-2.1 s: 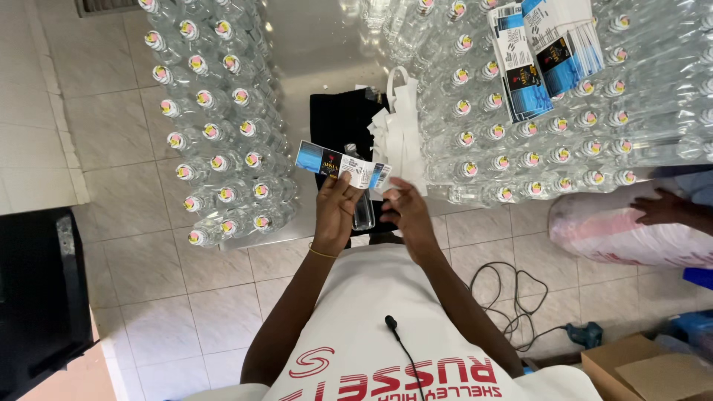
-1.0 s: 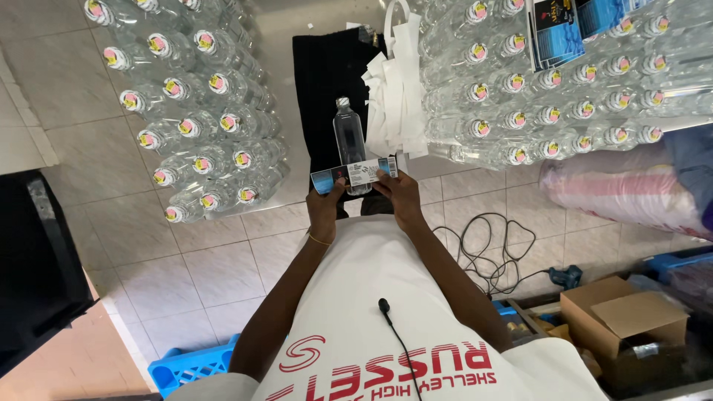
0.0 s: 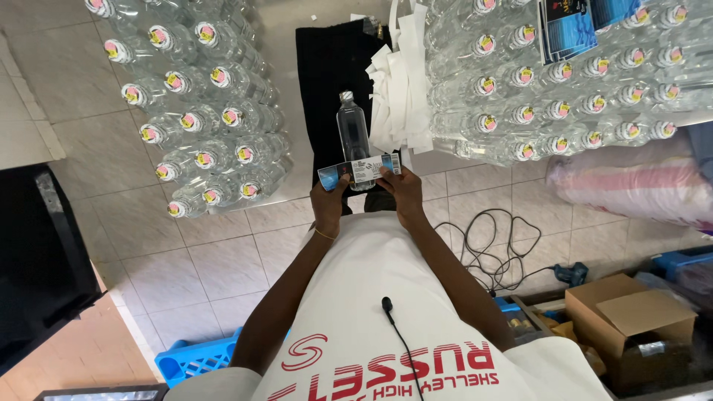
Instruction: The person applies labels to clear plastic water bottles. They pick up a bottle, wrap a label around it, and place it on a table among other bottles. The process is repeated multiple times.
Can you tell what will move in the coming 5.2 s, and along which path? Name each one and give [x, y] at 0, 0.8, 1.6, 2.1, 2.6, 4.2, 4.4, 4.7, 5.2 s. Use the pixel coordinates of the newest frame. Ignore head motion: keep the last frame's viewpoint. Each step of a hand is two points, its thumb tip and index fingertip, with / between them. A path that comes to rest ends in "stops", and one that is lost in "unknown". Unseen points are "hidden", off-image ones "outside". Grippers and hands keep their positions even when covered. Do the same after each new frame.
clear plastic water bottle: [354, 139] [353, 142] [372, 114] [418, 128] [414, 169] outside stops
blue, black and white label: [359, 170] [356, 167] [343, 154] [365, 131] [376, 165] outside stops
clear plastic water bottle: hidden hidden hidden hidden hidden outside outside outside [366, 133]
left hand: [352, 174]/[345, 179] [354, 172]/[350, 171] [334, 183]/[274, 166] [391, 168]/[364, 143] [397, 178]/[367, 136] unknown
right hand: [382, 166]/[382, 167] [368, 166]/[378, 150] [350, 160]/[357, 120] [377, 159]/[387, 107] [388, 181]/[389, 134] outside outside outside [501, 13]/[508, 3]

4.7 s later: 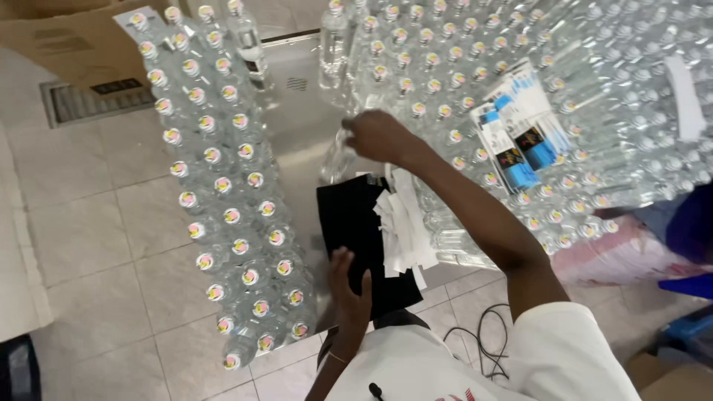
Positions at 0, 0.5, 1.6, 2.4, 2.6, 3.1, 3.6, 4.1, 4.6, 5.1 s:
clear plastic water bottle: [340, 154] [375, 258] stops
blue, black and white label: hidden hidden [437, 268] [417, 286] [421, 288] [425, 287] [416, 280] [417, 274] [420, 281] [430, 256]
white backing paper strip: hidden hidden [437, 268] [417, 286] [421, 288] [425, 287] [416, 280] [417, 274] [420, 281] [400, 245]
left hand: [365, 271]/[350, 254] [395, 258]/[362, 244] [401, 255]/[384, 248] [403, 283]/[401, 278] [404, 286]/[402, 281] [417, 284]/[416, 278] [400, 268]/[397, 263] [398, 280]/[395, 269] [416, 277]/[416, 261] [370, 229]/[378, 228]
right hand: [346, 142]/[349, 132] [461, 167]/[463, 160] [459, 277]/[454, 256] [422, 294]/[421, 280] [425, 298]/[425, 283] [431, 278]/[423, 270] [452, 287]/[448, 291] [437, 269]/[433, 263] [430, 281]/[423, 273] [476, 270]/[470, 262]

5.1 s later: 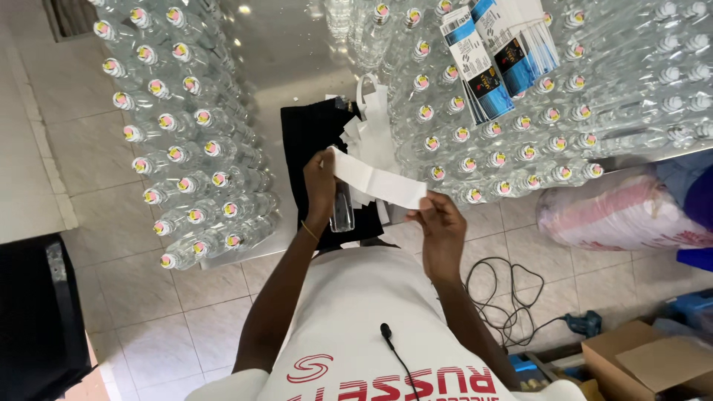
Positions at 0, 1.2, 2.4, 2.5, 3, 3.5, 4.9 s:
blue, black and white label: [384, 185] [333, 205] [342, 216] [343, 217] [342, 217] [342, 215] [357, 212]
left hand: [329, 152]/[339, 153] [316, 208]/[318, 206] [330, 215]/[329, 221] [330, 215]/[329, 219] [329, 215]/[329, 219] [330, 213]/[330, 222] [343, 185]/[311, 167]
right hand: [424, 202]/[421, 193] [387, 220]/[381, 202] [359, 214]/[360, 217] [359, 215]/[360, 217] [359, 215]/[359, 217] [354, 215]/[356, 218] [344, 230]/[369, 189]

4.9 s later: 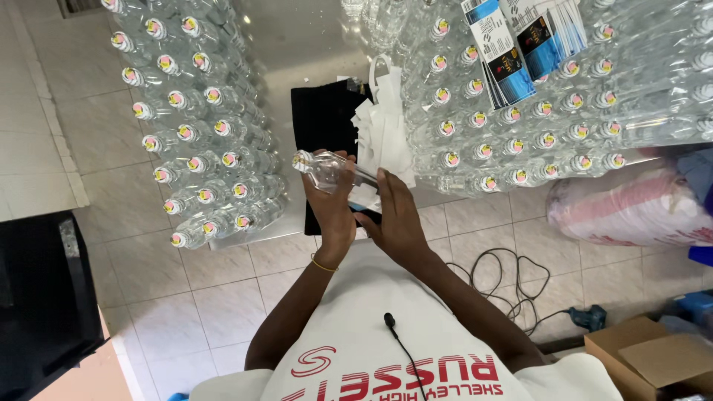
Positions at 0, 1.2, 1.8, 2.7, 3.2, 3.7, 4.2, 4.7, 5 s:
clear plastic water bottle: [338, 176] [377, 191] outside outside stops
blue, black and white label: [365, 195] [341, 192] outside outside stops
clear plastic water bottle: hidden hidden hidden outside [308, 64] [348, 177] [339, 176] [338, 182] [338, 182]
blue, black and white label: hidden hidden hidden hidden hidden [496, 37] [496, 32] [383, 179] [374, 174]
left hand: [353, 167]/[321, 148] [357, 192]/[333, 171] [331, 227]/[339, 212] [325, 201]/[329, 223] [335, 156]/[293, 131] [368, 184]/[336, 166] [353, 171]/[317, 163] [345, 156]/[347, 151] [354, 174]/[356, 170]
right hand: [352, 213]/[379, 172] [354, 220]/[369, 161] outside outside [314, 44]/[309, 34] [471, 58]/[480, 49] [501, 53]/[504, 48] [401, 179]/[401, 159] [374, 182]/[381, 160]

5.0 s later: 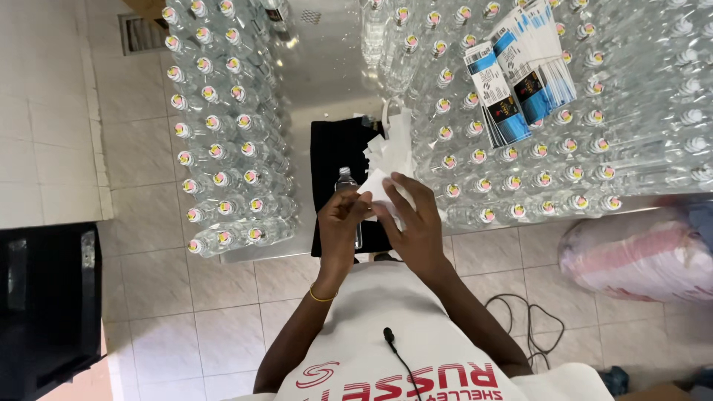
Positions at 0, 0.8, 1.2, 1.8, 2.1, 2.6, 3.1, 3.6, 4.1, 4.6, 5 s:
blue, black and white label: [380, 195] [357, 199] [370, 196] [362, 204] [368, 198] [362, 199] [425, 205] [383, 191] [345, 219] [349, 230] [350, 233]
white backing paper strip: [380, 195] [358, 200] [371, 196] [363, 204] [369, 198] [362, 200] [376, 171] hidden hidden hidden hidden
left hand: [362, 195]/[365, 192] [359, 198]/[359, 196] [356, 200]/[355, 199] [352, 185]/[349, 183] [336, 198]/[336, 192] [361, 201]/[364, 189] [350, 139]/[357, 148] [345, 174]/[361, 193] [333, 217]/[334, 223] [337, 227]/[342, 235] [339, 234]/[335, 247]
right hand: [379, 202]/[386, 181] [368, 205]/[366, 189] [384, 191]/[386, 191] [386, 198]/[387, 182] [387, 188]/[384, 183] [372, 198]/[369, 191] [468, 230]/[466, 224] [383, 228]/[374, 219] [395, 220]/[392, 198] [369, 232]/[370, 234] [364, 231]/[367, 235]

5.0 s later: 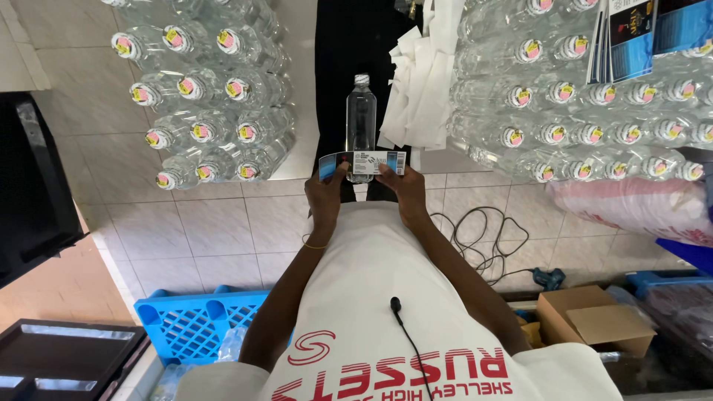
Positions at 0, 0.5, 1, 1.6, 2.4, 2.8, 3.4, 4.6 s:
clear plastic water bottle: [361, 127] [361, 127] [361, 127] [364, 126] [363, 140] [375, 145] [456, 92] outside
blue, black and white label: [362, 164] [362, 163] [363, 163] [359, 162] [406, 162] [403, 168] [402, 111] [302, 10]
left hand: [348, 162]/[342, 177] [349, 163]/[345, 178] [348, 164]/[345, 173] [355, 160]/[350, 160] [380, 124]/[347, 101] [397, 139]/[361, 104] [406, 164]/[379, 127] [348, 102]/[290, 48]
right hand: [380, 163]/[382, 165] [380, 163]/[381, 164] [379, 163]/[379, 164] [371, 167]/[392, 152] [399, 190]/[429, 156] [381, 181]/[408, 128] [393, 140]/[423, 93] [323, 42]/outside

